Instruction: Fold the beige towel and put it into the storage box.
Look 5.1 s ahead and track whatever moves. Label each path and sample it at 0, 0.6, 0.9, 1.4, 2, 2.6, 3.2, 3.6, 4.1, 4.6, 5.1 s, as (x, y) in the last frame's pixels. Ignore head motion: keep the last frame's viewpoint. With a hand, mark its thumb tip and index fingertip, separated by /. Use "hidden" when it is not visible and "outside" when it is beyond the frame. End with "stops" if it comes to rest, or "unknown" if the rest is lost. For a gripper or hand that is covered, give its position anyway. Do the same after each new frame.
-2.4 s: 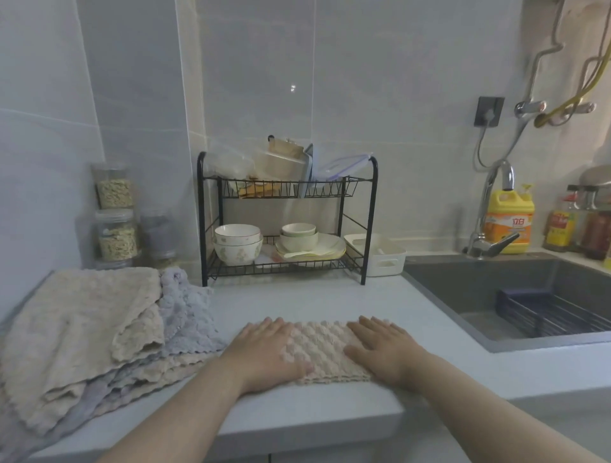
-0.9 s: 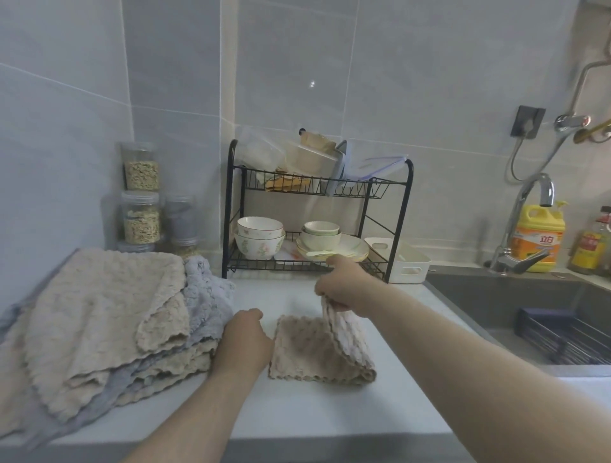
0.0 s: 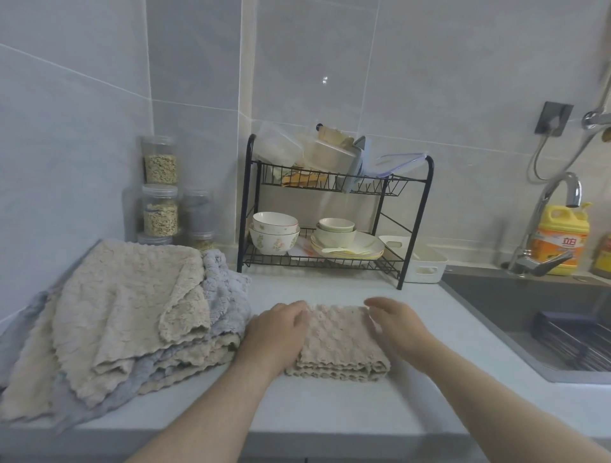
beige textured towel: (337, 341) (332, 343) (323, 341) (342, 341) (360, 317) (362, 311) (364, 312) (361, 320) (357, 314) (358, 316) (363, 279)
left hand: (304, 311)/(308, 310) (315, 316)/(298, 327) (297, 313)/(288, 310) (331, 312)/(319, 277) (343, 320)/(340, 306) (333, 318)/(337, 299) (333, 319)/(344, 306) (342, 307)/(337, 299) (331, 330)/(328, 301) (330, 325)/(325, 300) (351, 273)/(344, 274)
right hand: (373, 311)/(362, 305) (365, 317)/(353, 309) (359, 324)/(355, 312) (376, 337)/(380, 341) (377, 324)/(373, 311) (384, 324)/(374, 302) (388, 329)/(374, 305) (386, 310)/(378, 308) (390, 333)/(389, 310) (390, 329)/(389, 313) (394, 295)/(391, 298)

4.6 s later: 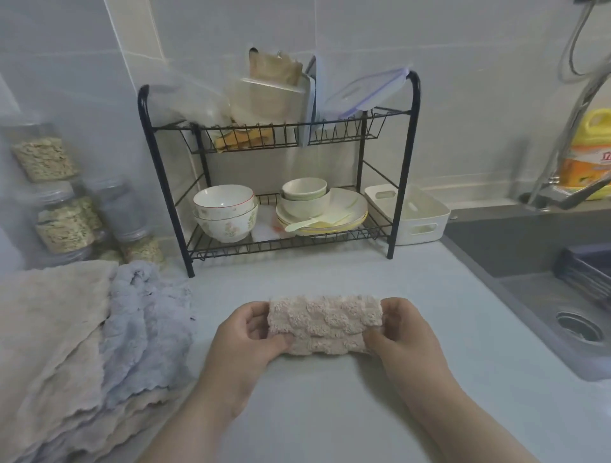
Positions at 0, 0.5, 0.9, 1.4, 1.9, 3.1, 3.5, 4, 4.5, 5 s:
beige textured towel: (325, 326) (323, 288) (602, 71) hidden hidden hidden hidden hidden hidden hidden
left hand: (290, 342)/(281, 309) (294, 290)/(295, 281) (520, 96)/(524, 77) unknown
right hand: (369, 335)/(366, 316) (365, 303)/(366, 299) outside unknown

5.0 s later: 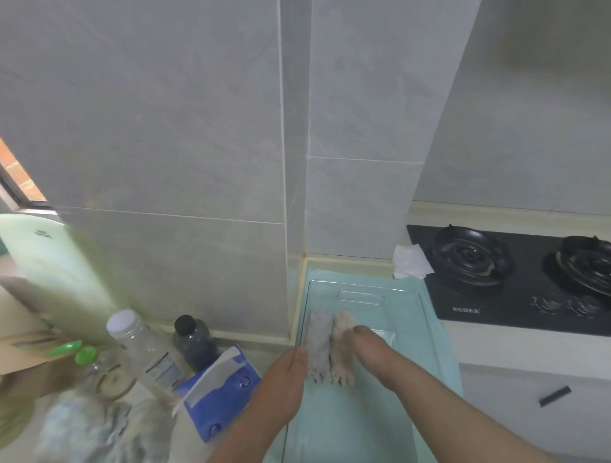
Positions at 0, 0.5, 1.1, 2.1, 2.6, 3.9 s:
beige textured towel: (343, 349) (369, 355) (369, 355) hidden hidden hidden
left hand: (302, 346)/(303, 346) (321, 329)/(301, 312) unknown
right hand: (347, 331)/(344, 340) (397, 304)/(382, 289) unknown

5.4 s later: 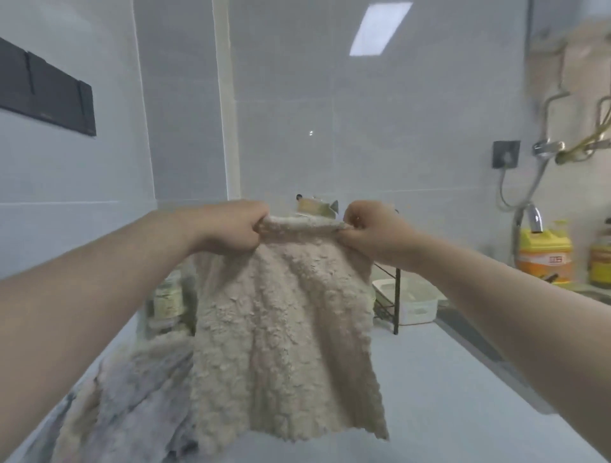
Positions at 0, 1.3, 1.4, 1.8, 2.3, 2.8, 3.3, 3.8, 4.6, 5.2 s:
beige textured towel: (286, 329) (346, 400) (346, 400) (342, 404) (350, 399) (353, 416) (351, 420) (342, 415) (379, 410) (336, 412)
left hand: (256, 234)/(260, 234) (332, 413)/(318, 374) (318, 370)/(310, 360) (288, 345)/(289, 350) (279, 359)/(287, 362) (278, 438)/(281, 429) (289, 420)/(289, 423) (326, 432)/(305, 383) (358, 423)/(330, 372) (268, 414)/(271, 420)
right hand: (336, 231)/(346, 234) (374, 399)/(374, 371) (376, 367)/(377, 368) (387, 342)/(382, 344) (420, 351)/(410, 350) (442, 438)/(437, 432) (429, 421)/(432, 426) (382, 399)/(392, 383) (439, 391)/(435, 372) (346, 351)/(339, 334)

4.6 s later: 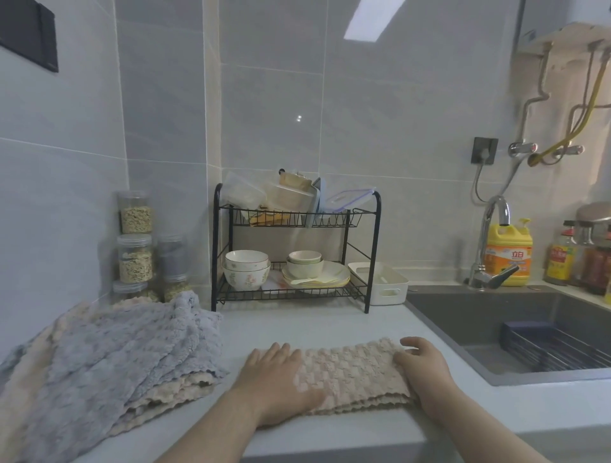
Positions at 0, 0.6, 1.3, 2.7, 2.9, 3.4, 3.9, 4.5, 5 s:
beige textured towel: (344, 377) (303, 377) (291, 378) (300, 375) (309, 354) (308, 345) (318, 341) (317, 345) (318, 350)
left hand: (323, 387)/(299, 342) (234, 379)/(237, 383) (235, 377)/(237, 388) (300, 360)/(293, 355) (294, 343)/(299, 337) (282, 336)/(288, 337) (289, 345)/(294, 335) (288, 355)/(296, 332) (286, 353)/(299, 339)
right hand: (402, 362)/(400, 345) (317, 320)/(311, 304) (283, 334)/(277, 326) (326, 361)/(316, 333) (320, 341)/(332, 336) (331, 351)/(329, 342) (340, 352)/(332, 338) (342, 361)/(332, 332) (344, 357)/(335, 336)

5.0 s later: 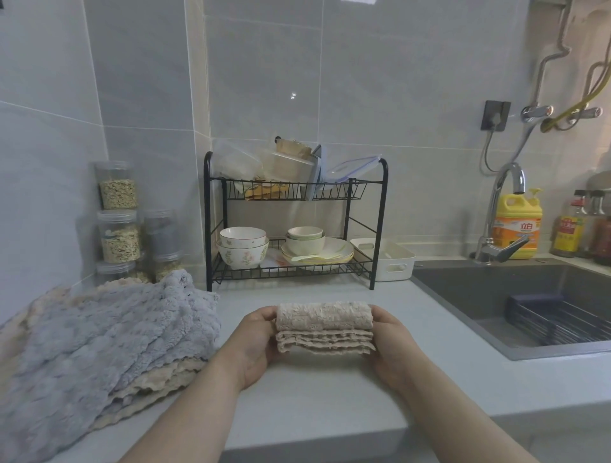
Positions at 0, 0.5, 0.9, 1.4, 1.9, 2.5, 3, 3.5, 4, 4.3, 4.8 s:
beige textured towel: (325, 328) (319, 333) (322, 327) (319, 322) (317, 321) (374, 249) outside hidden hidden hidden outside
left hand: (289, 333)/(303, 318) (302, 345)/(293, 301) (303, 333)/(297, 321) (289, 319)/(284, 317) (288, 330)/(279, 320) (355, 250)/(349, 246) outside outside unknown
right hand: (353, 335)/(342, 314) (347, 343)/(344, 304) (351, 334)/(343, 314) (346, 315)/(354, 310) (350, 323)/(355, 317) (414, 256)/(417, 254) outside unknown

